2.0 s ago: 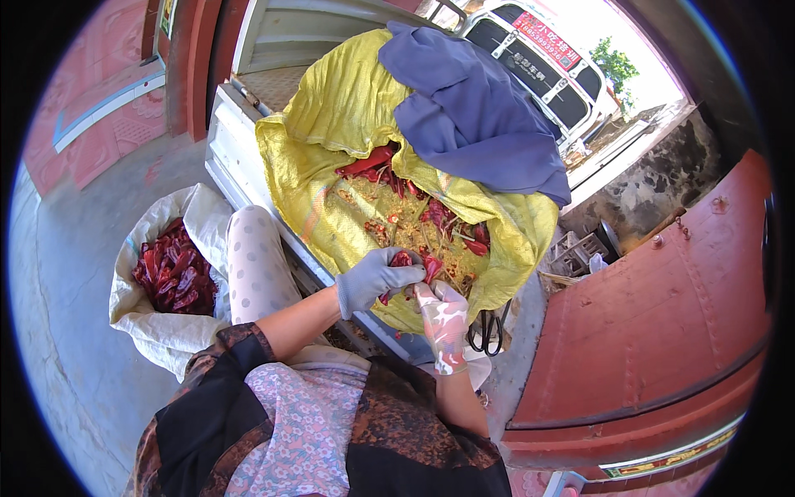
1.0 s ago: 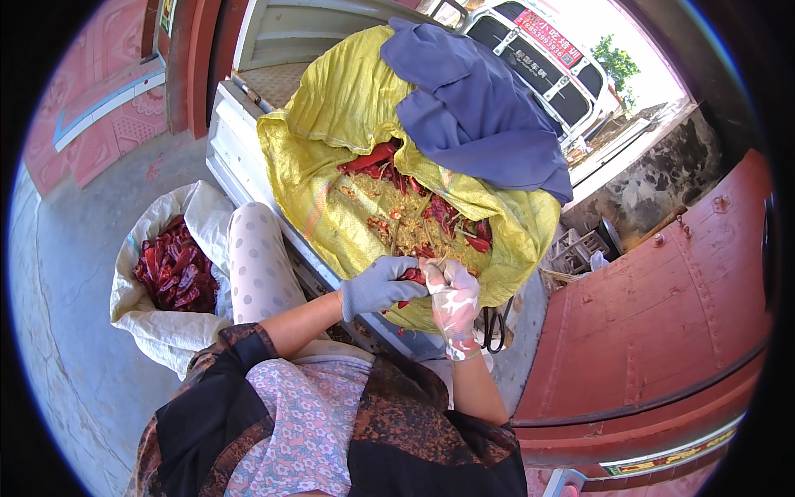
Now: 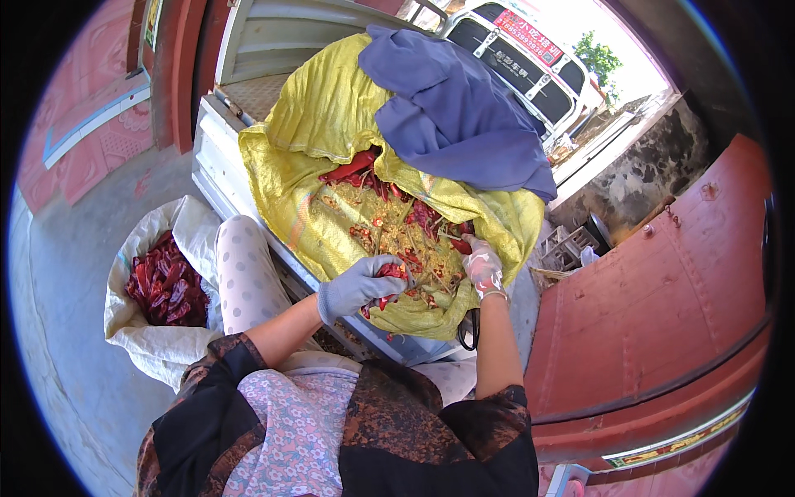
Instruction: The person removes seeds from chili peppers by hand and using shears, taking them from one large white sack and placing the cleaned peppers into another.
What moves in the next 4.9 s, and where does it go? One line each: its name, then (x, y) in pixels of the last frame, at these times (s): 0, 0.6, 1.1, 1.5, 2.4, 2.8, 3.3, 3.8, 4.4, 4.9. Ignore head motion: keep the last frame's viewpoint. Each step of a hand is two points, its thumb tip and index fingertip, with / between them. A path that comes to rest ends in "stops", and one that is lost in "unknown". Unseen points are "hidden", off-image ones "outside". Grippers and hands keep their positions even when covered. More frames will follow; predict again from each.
handful of dried red chilies: (390, 275) (390, 268) (389, 298) (396, 279) (393, 298) (361, 266) (359, 263) (174, 250) hidden hidden
left hand: (404, 284)/(407, 286) (398, 263)/(410, 267) (403, 298)/(412, 302) (407, 303)/(400, 275) (405, 311)/(405, 297) (380, 276)/(380, 278) (376, 273)/(377, 279) (188, 255)/(188, 260) (197, 246)/(175, 249) (225, 250)/(227, 244)
right hand: (467, 255)/(467, 238) (447, 286)/(444, 275) (419, 306)/(414, 300) (418, 280)/(418, 268) (419, 269)/(407, 265) (438, 238)/(440, 232) (442, 231)/(437, 224) (442, 228)/(443, 223) (423, 225)/(433, 226) (285, 252)/(287, 232)

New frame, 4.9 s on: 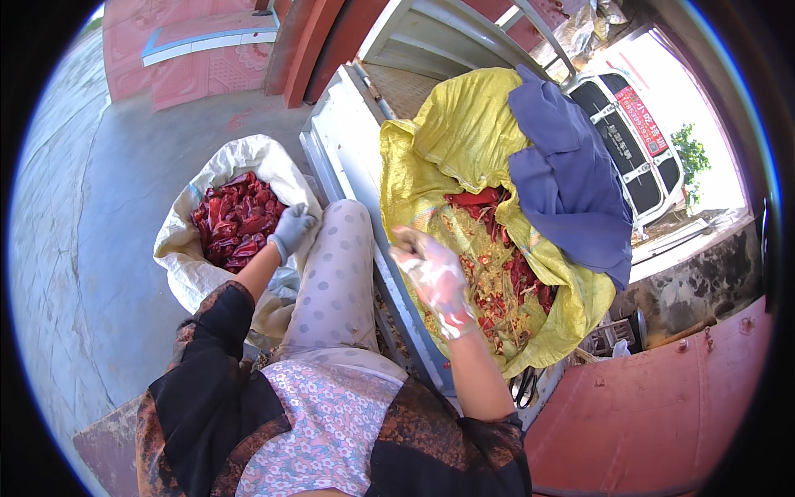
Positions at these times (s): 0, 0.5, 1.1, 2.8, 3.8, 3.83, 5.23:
white woven sack: (236, 231) (233, 236) (248, 241) (273, 231) (270, 236) (268, 238) (239, 228)
left hand: (313, 220)/(317, 215) (335, 253)/(326, 228) (195, 250)/(196, 252) (186, 268)/(193, 261) (198, 245)/(209, 237) (187, 242)/(198, 232) (138, 135)/(134, 123)
right hand: (392, 253)/(399, 234) (329, 219)/(336, 213) (328, 192)/(318, 197) (456, 182)/(448, 177) (426, 185)/(426, 181) (427, 185)/(426, 182) (293, 281)/(275, 257)

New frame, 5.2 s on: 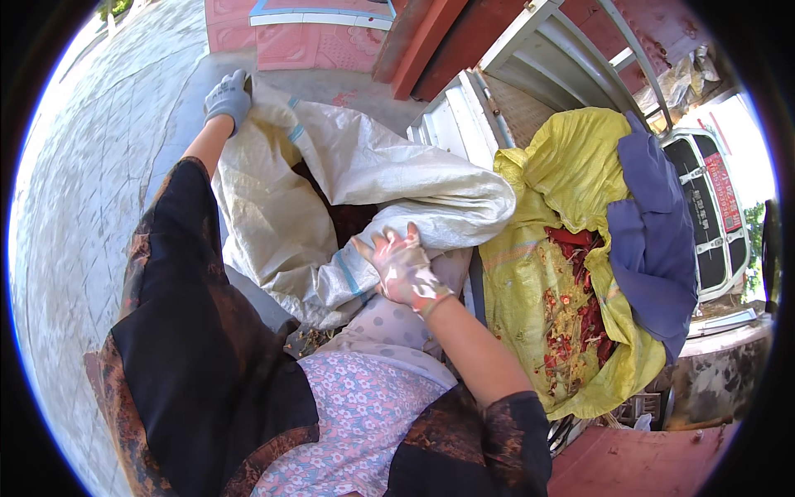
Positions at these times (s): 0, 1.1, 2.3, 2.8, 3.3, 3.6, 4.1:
white woven sack: (348, 205) (337, 239) (356, 211) (355, 224) (358, 218) (361, 225) (341, 211)
left hand: (245, 84)/(242, 72) (260, 195)/(266, 168) (381, 133)/(391, 115) (379, 146)/(395, 114) (339, 156)/(349, 116) (372, 161)/(377, 123) (399, 248)/(422, 226)
right hand: (379, 270)/(366, 241) (453, 321)/(454, 315) (438, 184)/(435, 149) (433, 214)/(444, 188) (423, 252)/(428, 219) (451, 260)/(450, 234) (446, 203)/(445, 192)

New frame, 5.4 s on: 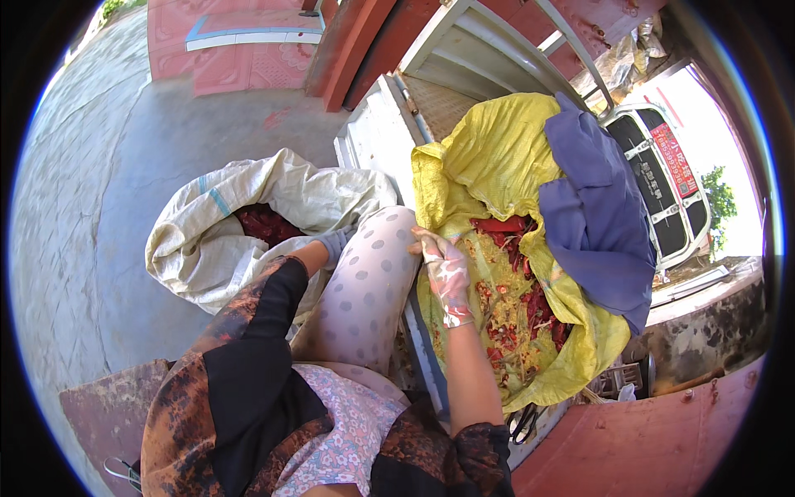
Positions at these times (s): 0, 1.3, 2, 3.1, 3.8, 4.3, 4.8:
yellow woven sack: (509, 252) (509, 252) (517, 261) (520, 260) (510, 254) (522, 272) (522, 272)
handful of dried red chilies: hidden hidden hidden hidden hidden (521, 289) (465, 343)
left hand: (353, 251)/(359, 232) (304, 263)/(299, 249) (556, 224)/(552, 242) (552, 215)/(556, 229) (513, 263)/(517, 280) (507, 283)/(514, 313) (467, 341)/(470, 351)
right hand: (422, 237)/(414, 232) (558, 242)/(568, 240) (580, 278)/(576, 265) (541, 296)/(546, 271) (518, 237)/(531, 233) (536, 290)/(538, 278) (479, 357)/(488, 347)

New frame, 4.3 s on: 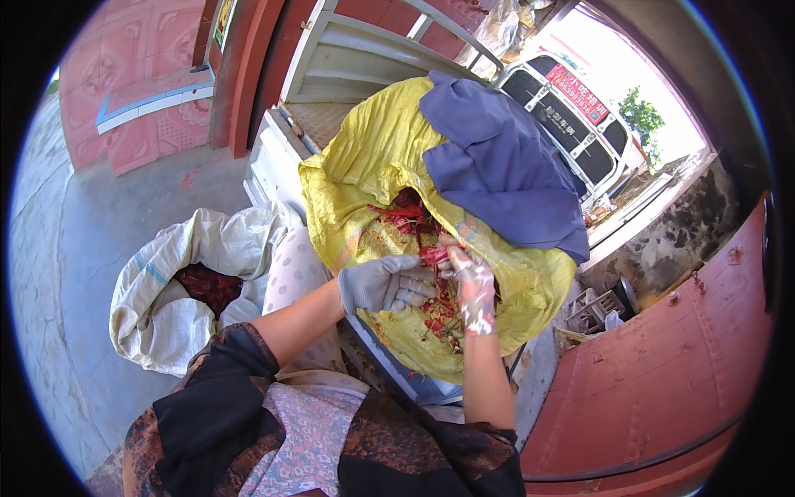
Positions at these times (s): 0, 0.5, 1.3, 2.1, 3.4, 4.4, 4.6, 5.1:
handful of dried red chilies: (434, 256) (399, 324) (410, 333) (415, 334) (395, 351) (390, 367) stops
left hand: (415, 255)/(435, 281) (400, 321)/(408, 330) (403, 343)/(412, 334) (414, 346)/(416, 340) (399, 362)/(397, 366) (392, 382)/(402, 379) stops
right hand: (448, 252)/(447, 241) (413, 331)/(418, 320) (412, 335)/(416, 318) (428, 330)/(424, 323) (469, 288)/(475, 279) (545, 247)/(549, 239) (589, 254)/(584, 249) (471, 259)/(457, 241)

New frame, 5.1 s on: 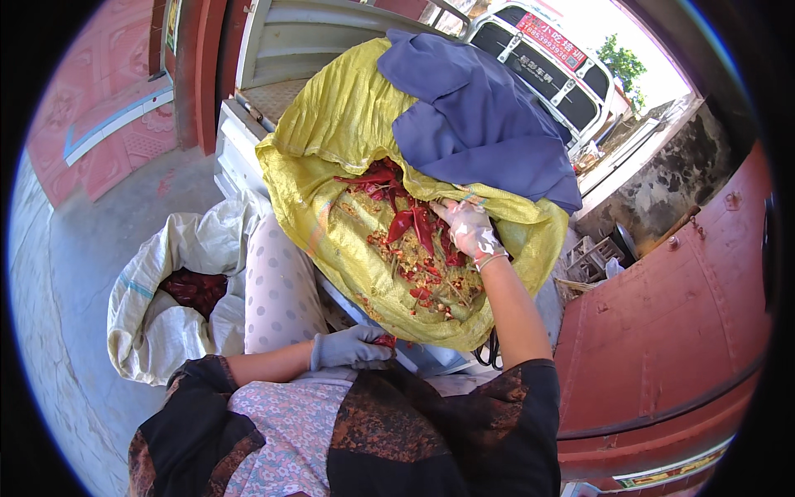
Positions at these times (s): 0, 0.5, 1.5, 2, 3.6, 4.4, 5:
handful of dried red chilies: (384, 340) (387, 303) (397, 277) (400, 280) (387, 277) (387, 287) (383, 290)
left hand: (388, 354)/(394, 355) (396, 317)/(398, 317) (415, 286)/(415, 273) (410, 294)/(409, 289) (406, 290)/(412, 285) (399, 305)/(397, 304) (402, 301)/(395, 308)
right hand: (454, 219)/(436, 202) (460, 248)/(463, 234) (413, 280)/(419, 273) (430, 269)/(424, 265) (390, 300)/(391, 302) (410, 280)/(407, 274) (405, 286)/(407, 286)

